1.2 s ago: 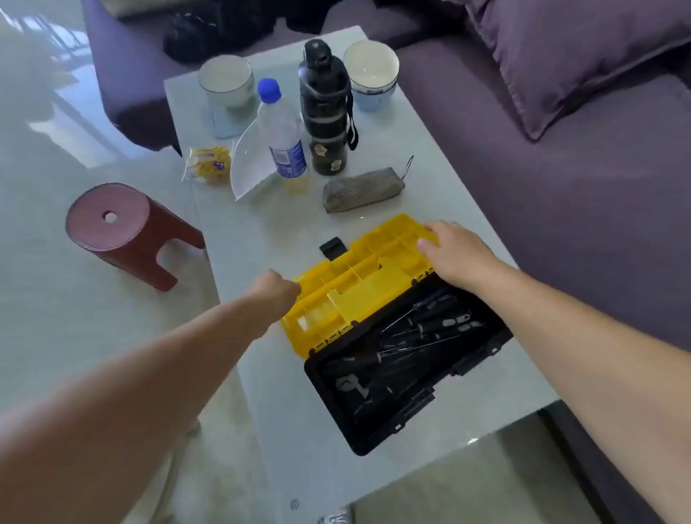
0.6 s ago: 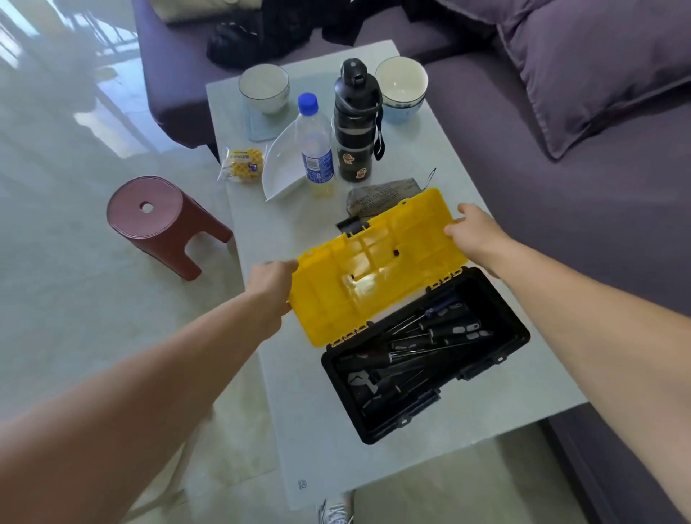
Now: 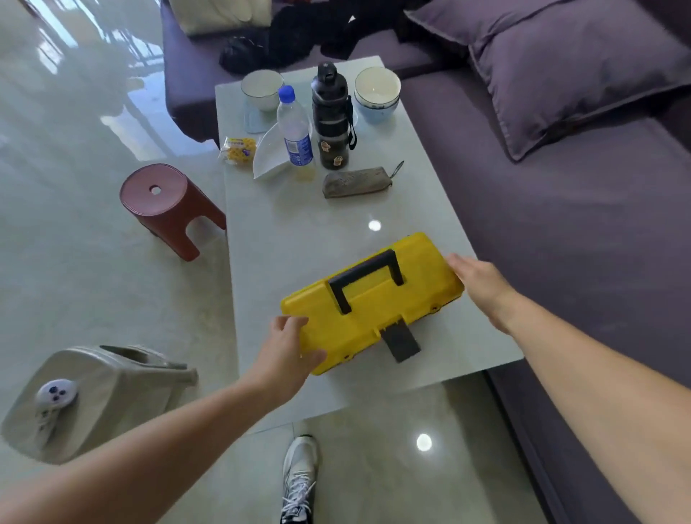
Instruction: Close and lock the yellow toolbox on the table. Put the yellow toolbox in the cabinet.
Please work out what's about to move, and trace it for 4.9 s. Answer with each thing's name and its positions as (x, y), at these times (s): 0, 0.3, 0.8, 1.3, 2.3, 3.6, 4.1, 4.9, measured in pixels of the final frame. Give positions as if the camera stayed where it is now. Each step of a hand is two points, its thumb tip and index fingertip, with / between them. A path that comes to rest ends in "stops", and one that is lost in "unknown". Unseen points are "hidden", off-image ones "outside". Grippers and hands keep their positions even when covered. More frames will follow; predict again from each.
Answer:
left hand: (323, 349)/(306, 320) (340, 364)/(306, 318) (362, 349)/(320, 270) (363, 351)/(323, 275) (391, 285)/(385, 284) unknown
right hand: (445, 253)/(437, 260) (425, 296)/(437, 261) (405, 313)/(427, 323) (383, 313)/(398, 340) (387, 323)/(379, 328) unknown

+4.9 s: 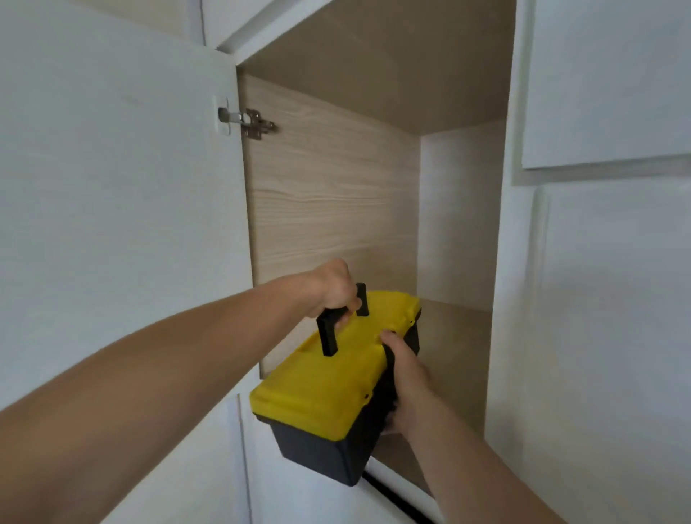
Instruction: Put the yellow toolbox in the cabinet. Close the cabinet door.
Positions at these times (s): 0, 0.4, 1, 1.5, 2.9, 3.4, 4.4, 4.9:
yellow and black toolbox: (337, 378) (376, 373) (383, 373) (415, 349) hidden hidden (458, 498) (458, 498)
white cabinet door: (108, 205) (108, 205) (108, 205) (108, 205) (108, 205) (123, 218) (196, 248) (309, 240)
left hand: (353, 308)/(350, 313) (398, 312)/(391, 318) (343, 399)/(361, 338) (381, 363)/(392, 320) outside outside outside outside/(354, 482)
right hand: (373, 330)/(378, 357) (348, 379)/(385, 334) (362, 389)/(370, 353) (401, 356)/(408, 330) (80, 473)/(75, 444) outside outside (447, 374)/(392, 319)

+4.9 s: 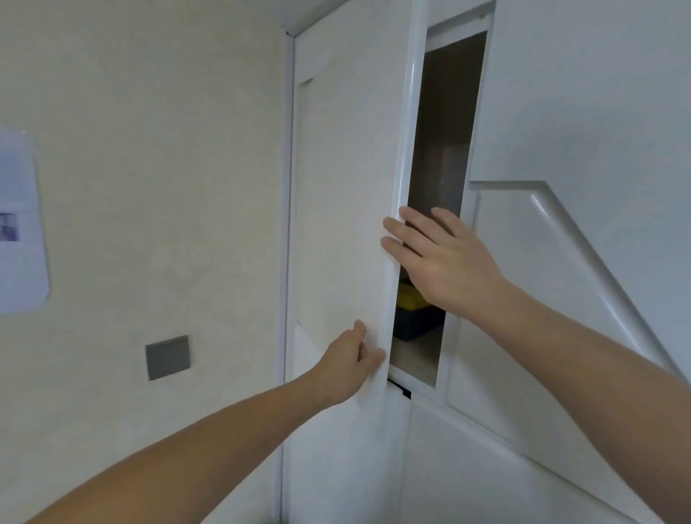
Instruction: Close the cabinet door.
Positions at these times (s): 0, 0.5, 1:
white cabinet door: (351, 216) (372, 209) (371, 210)
left hand: (380, 347)/(369, 332) (407, 341)/(400, 326) (422, 344)/(419, 326)
right hand: (416, 264)/(396, 241) (451, 262)/(439, 229) (452, 259)/(447, 229)

